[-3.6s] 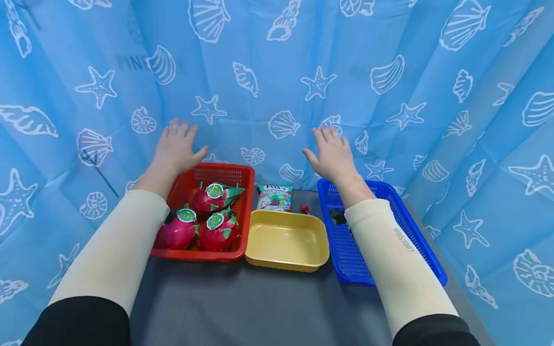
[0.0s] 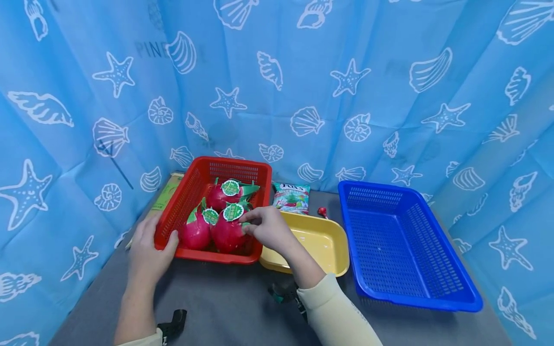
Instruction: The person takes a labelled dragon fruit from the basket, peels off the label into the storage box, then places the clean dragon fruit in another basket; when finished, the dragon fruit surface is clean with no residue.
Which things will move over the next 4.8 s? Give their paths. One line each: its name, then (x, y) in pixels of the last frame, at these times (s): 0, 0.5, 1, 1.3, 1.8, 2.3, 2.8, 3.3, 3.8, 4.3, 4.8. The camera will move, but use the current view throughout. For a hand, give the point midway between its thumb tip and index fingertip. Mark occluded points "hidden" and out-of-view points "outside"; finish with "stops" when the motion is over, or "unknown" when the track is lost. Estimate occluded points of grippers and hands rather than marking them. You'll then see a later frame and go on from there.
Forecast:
pink dragon fruit: (230, 229) (258, 225) (308, 272) (318, 322) (322, 324) (310, 315) (308, 310) (306, 305) stops
round green and white label: (233, 212) (269, 206) (325, 258) (336, 307) (338, 311) (316, 300) (315, 296) (312, 291) stops
left hand: (177, 225) (171, 232) (168, 232) (168, 231) (168, 232) (164, 233) (219, 235) (281, 268) (310, 294) (309, 305) (307, 307)
right hand: (245, 226) (283, 228) (339, 286) (350, 332) (343, 336) (324, 324) (322, 321) (317, 318) (318, 317) (327, 311) (322, 286)

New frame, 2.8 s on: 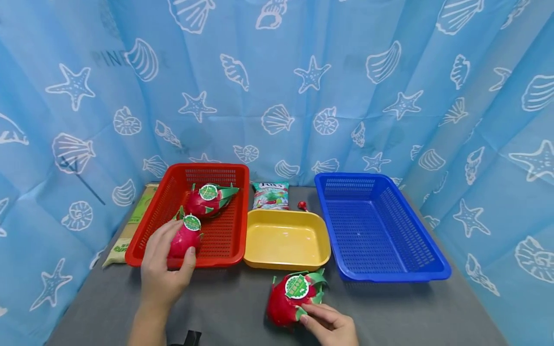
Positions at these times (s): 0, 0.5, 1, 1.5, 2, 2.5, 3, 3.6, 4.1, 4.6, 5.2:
round green and white label: (297, 286) (294, 282) (293, 281) (293, 281) (292, 284) (292, 284) (293, 279) (283, 223) (257, 205) (253, 224) (254, 235)
left hand: (195, 238) (260, 263) (292, 284) (293, 295) stops
right hand: (306, 309) (301, 307) (302, 306) (309, 299) (303, 275) (303, 277) (306, 270) (298, 219) (269, 202) (264, 223) (263, 231)

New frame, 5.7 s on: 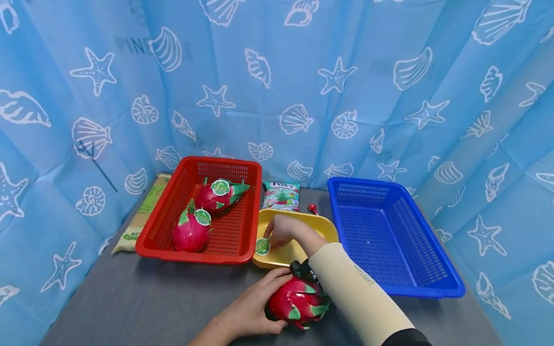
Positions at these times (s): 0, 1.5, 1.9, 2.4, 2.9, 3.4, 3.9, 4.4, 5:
pink dragon fruit: (295, 301) (300, 301) (301, 302) (301, 302) (302, 303) (302, 303) (304, 304) (308, 311) (335, 311)
left hand: (298, 300) (298, 303) (298, 304) (299, 303) (299, 303) (300, 303) (304, 301) (303, 304) (320, 298)
right hand: (273, 243) (319, 261) (352, 272) (418, 269) (467, 270) (468, 278) stops

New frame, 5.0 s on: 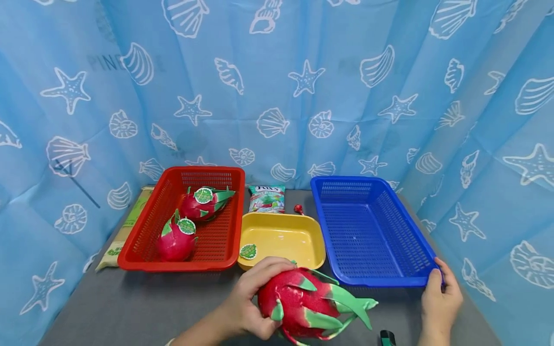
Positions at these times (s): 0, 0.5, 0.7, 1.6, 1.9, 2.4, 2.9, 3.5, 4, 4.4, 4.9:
pink dragon fruit: (305, 303) (331, 254) (340, 233) (366, 250) (365, 256) (365, 259) (359, 258) stops
left hand: (296, 293) (325, 248) (339, 228) (373, 244) (370, 254) (371, 261) (366, 264) (270, 266) (157, 250) (127, 255) (133, 257)

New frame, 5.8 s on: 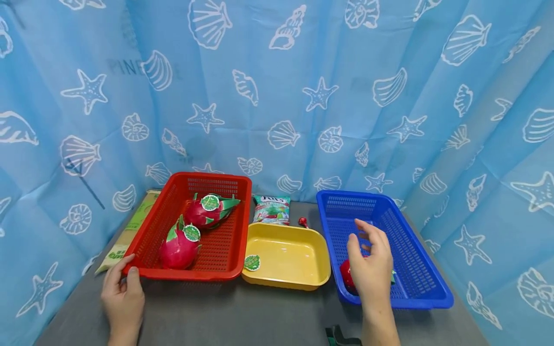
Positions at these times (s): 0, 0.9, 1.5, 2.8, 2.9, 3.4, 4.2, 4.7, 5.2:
pink dragon fruit with label: (207, 211) (207, 211) (206, 211) (194, 214) (195, 214) (194, 211) (202, 198) (223, 194) (265, 217)
right hand: (360, 228) (239, 204) (227, 203) (217, 216) (219, 217) (219, 214) (225, 194) (251, 191) (299, 216)

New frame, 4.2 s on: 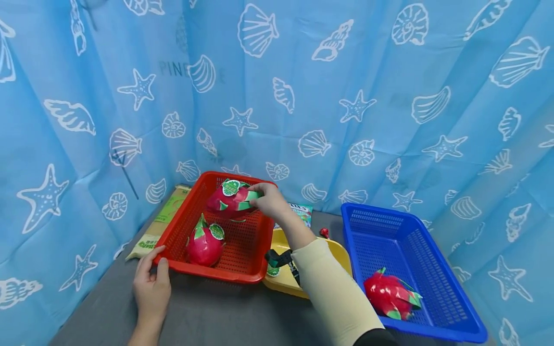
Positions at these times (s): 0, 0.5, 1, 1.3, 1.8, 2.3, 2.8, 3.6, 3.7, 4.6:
pink dragon fruit with label: (231, 198) (254, 197) (298, 225) (330, 269) (312, 325) (297, 331) (295, 326) stops
left hand: (169, 250) (169, 251) (169, 251) (169, 252) (169, 252) (169, 252) (168, 253) (208, 270) (221, 276) (296, 318)
right hand: (254, 196) (283, 197) (333, 227) (367, 271) (350, 330) (327, 336) (323, 333) stops

